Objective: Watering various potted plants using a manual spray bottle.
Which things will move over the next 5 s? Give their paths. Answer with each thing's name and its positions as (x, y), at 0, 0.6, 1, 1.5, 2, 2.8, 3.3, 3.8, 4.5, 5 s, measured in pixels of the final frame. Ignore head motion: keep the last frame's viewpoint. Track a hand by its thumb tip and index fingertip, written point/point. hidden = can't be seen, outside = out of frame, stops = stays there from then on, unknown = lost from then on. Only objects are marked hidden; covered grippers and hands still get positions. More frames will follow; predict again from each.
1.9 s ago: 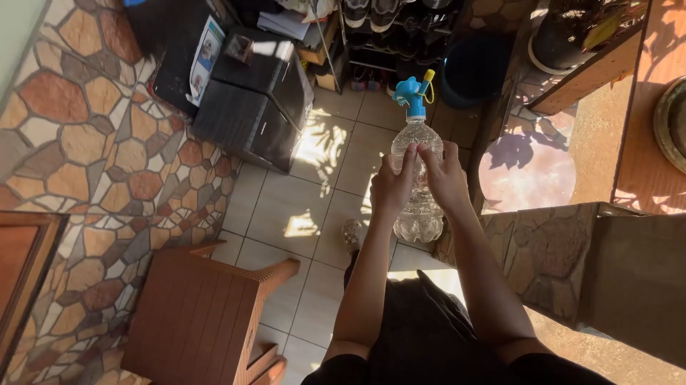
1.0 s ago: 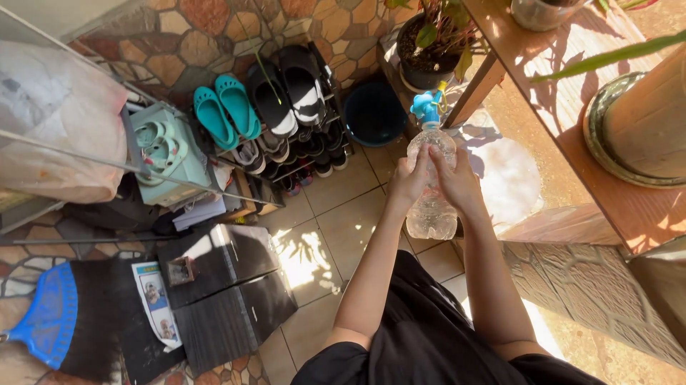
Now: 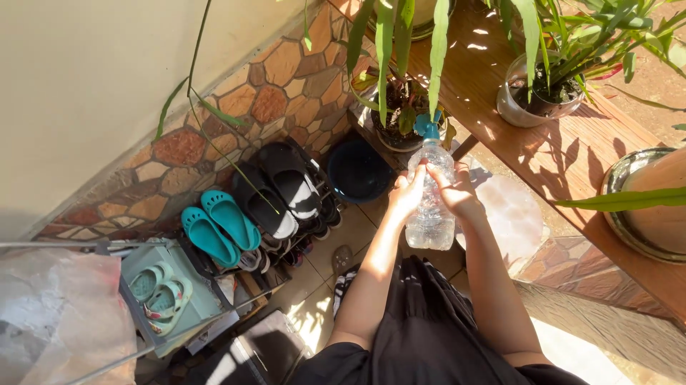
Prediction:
clear plastic bottle with blue sprinkler cap: (431, 187) (387, 175) (378, 170) (373, 167) (369, 165) (366, 165) (367, 164) (381, 173) (411, 184) (413, 180)
left hand: (425, 167)/(412, 180) (384, 150)/(376, 162) (382, 146)/(363, 166) (382, 142)/(369, 161) (375, 141)/(363, 162) (371, 136)/(358, 156) (370, 135)/(359, 160) (383, 146)/(374, 166) (417, 160)/(400, 176) (424, 155)/(402, 171)
right hand: (427, 166)/(455, 164) (384, 147)/(410, 163) (376, 139)/(406, 161) (373, 133)/(403, 159) (372, 134)/(399, 158) (372, 133)/(398, 159) (371, 132)/(399, 161) (385, 141)/(409, 165) (416, 160)/(434, 177) (425, 157)/(441, 178)

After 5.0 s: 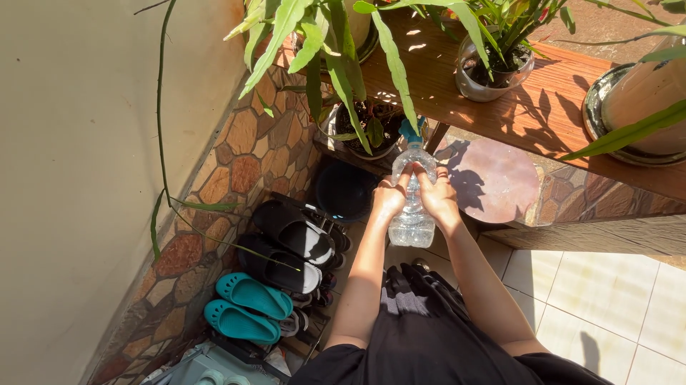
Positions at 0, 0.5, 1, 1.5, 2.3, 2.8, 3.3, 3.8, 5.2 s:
clear plastic bottle with blue sprinkler cap: (414, 188) (413, 184) (415, 183) (401, 181) (394, 187) (396, 195) (399, 189) (420, 188) (394, 181)
left hand: (417, 165)/(399, 184) (416, 158)/(398, 176) (414, 156)/(395, 173) (398, 157)/(385, 174) (388, 164)/(373, 180) (386, 174)/(373, 191) (393, 167)/(379, 184) (417, 163)/(401, 182) (383, 155)/(373, 177)
right hand: (415, 164)/(435, 174) (415, 158)/(435, 170) (416, 160)/(436, 168) (398, 156)/(416, 163) (391, 162)/(410, 168) (387, 172)/(410, 176) (391, 168)/(411, 172) (420, 163)/(438, 172) (382, 155)/(408, 161)

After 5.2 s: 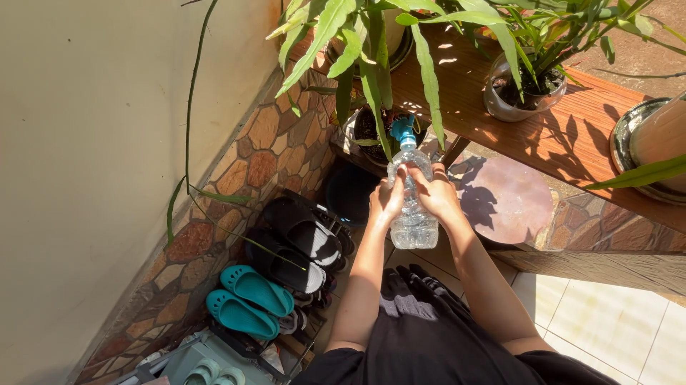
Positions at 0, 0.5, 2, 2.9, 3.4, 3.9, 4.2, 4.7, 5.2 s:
clear plastic bottle with blue sprinkler cap: (412, 189) (422, 196) (418, 208) (369, 215) (455, 172) (499, 81) (510, 39) (503, 20) (483, 15)
left hand: (405, 163)/(391, 183) (422, 172)/(403, 188) (415, 178)/(401, 198) (347, 204)/(328, 198) (443, 159)/(398, 147) (488, 49)/(426, 76) outside/(444, 29) outside/(428, 29) outside/(407, 34)
right hand: (403, 162)/(427, 171) (420, 171)/(438, 177) (409, 183)/(431, 184) (345, 198)/(369, 165) (450, 147)/(463, 106) (483, 44)/(505, 25) outside outside outside

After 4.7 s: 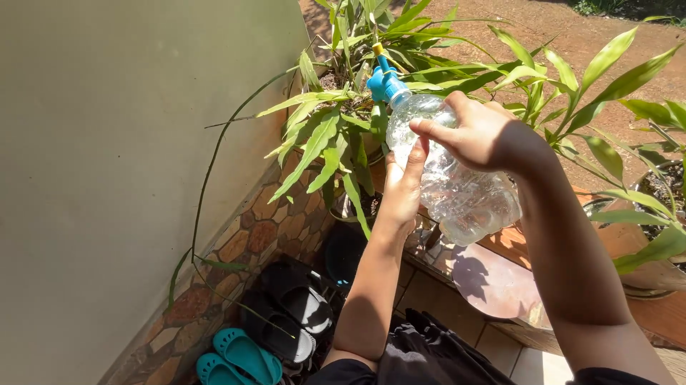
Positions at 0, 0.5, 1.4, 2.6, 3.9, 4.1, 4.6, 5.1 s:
clear plastic bottle with blue sprinkler cap: (444, 159) (426, 158) (403, 160) (386, 142) (382, 119) (382, 114) (374, 113) (371, 119)
left hand: (420, 142)/(396, 151) (398, 139)/(378, 155) (361, 136)/(362, 137) (347, 134)/(377, 109) (350, 113)/(369, 96) (351, 112)/(372, 84) (341, 109)/(363, 89) (335, 119)/(357, 94)
right hand: (411, 123)/(445, 113) (420, 111)/(413, 90) (429, 177)/(423, 141) (389, 156)/(399, 105) (388, 123)/(386, 84) (391, 116)/(389, 72) (381, 115)/(379, 75) (382, 125)/(379, 78)

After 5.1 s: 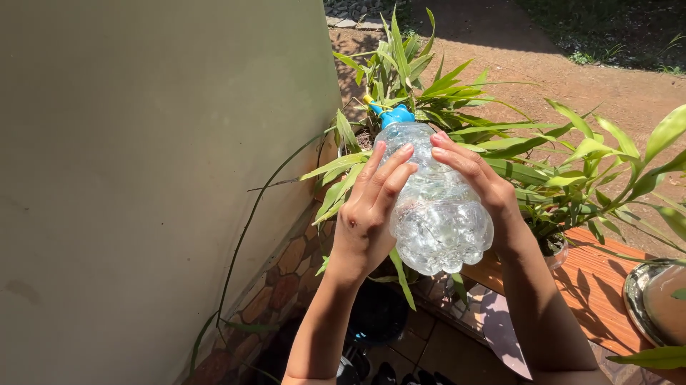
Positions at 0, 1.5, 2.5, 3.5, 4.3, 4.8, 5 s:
clear plastic bottle with blue sprinkler cap: (427, 190) (426, 191) (544, 237) outside outside outside outside
left hand: (386, 187)/(415, 167) (388, 184)/(416, 166) (485, 217)/(544, 208) (654, 300)/outside (613, 269)/outside (657, 302)/outside (600, 294)/outside
right hand: (436, 194)/(435, 150) (431, 196)/(433, 149) (539, 245)/(565, 189) outside outside outside outside

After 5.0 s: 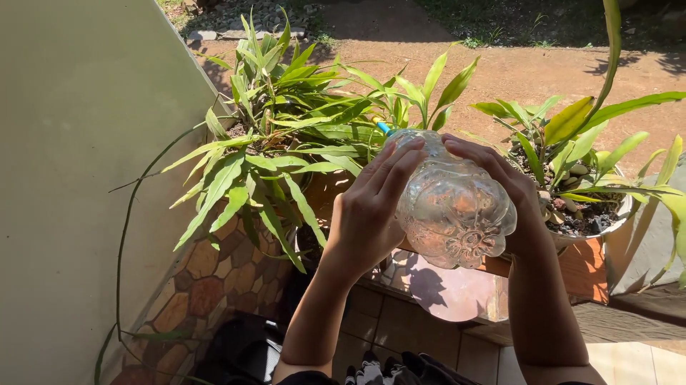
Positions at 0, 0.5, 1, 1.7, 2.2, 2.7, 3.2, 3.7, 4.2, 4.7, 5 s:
clear plastic bottle with blue sprinkler cap: (442, 192) (443, 198) (429, 211) (418, 218) (414, 219) (452, 218) (624, 230) outside (684, 228) (673, 217) (685, 213)
left hand: (387, 205)/(421, 156) (384, 205)/(423, 166) (381, 213)/(416, 185) (383, 213)/(405, 198) (387, 215)/(399, 197) (412, 211)/(433, 191) (524, 218)/(612, 196) (582, 218)/outside (633, 227)/(684, 185) (638, 222)/(668, 173) (567, 205)/(667, 163)
right hand: (451, 199)/(449, 152) (443, 207)/(449, 163) (424, 235)/(435, 174) (411, 247)/(425, 185) (440, 222)/(424, 196) (488, 218)/(462, 186) (678, 222)/(645, 188) outside outside (673, 232)/outside outside

